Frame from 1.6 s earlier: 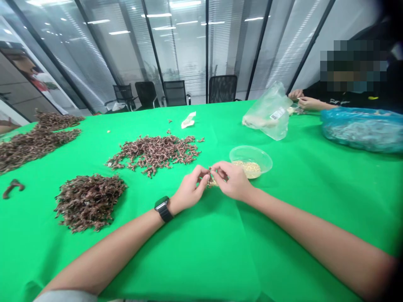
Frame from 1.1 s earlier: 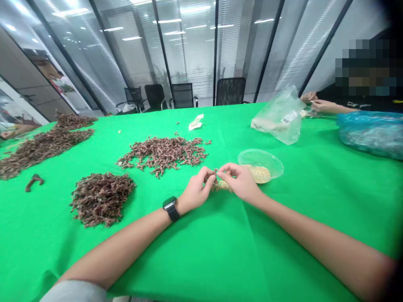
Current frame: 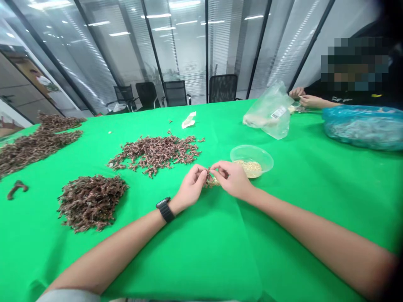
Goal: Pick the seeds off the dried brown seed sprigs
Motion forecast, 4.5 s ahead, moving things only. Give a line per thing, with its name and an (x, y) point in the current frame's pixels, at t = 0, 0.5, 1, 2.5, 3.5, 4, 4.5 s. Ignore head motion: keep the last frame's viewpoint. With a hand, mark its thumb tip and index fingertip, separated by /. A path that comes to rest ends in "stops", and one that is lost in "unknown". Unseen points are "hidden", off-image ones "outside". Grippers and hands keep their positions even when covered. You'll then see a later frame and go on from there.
dried brown seed sprig: (208, 172) (208, 172) (207, 171) (208, 177) stops
left hand: (207, 171)/(208, 176) (207, 171)/(208, 174) (205, 171)/(209, 172) (207, 180)/(209, 180) (204, 181)/(201, 185) stops
right hand: (212, 172)/(212, 173) (213, 173)/(213, 173) (205, 178)/(204, 168) (205, 180)/(210, 187) (203, 188)/(206, 185) (204, 188)/(206, 186) (205, 183)/(210, 187)

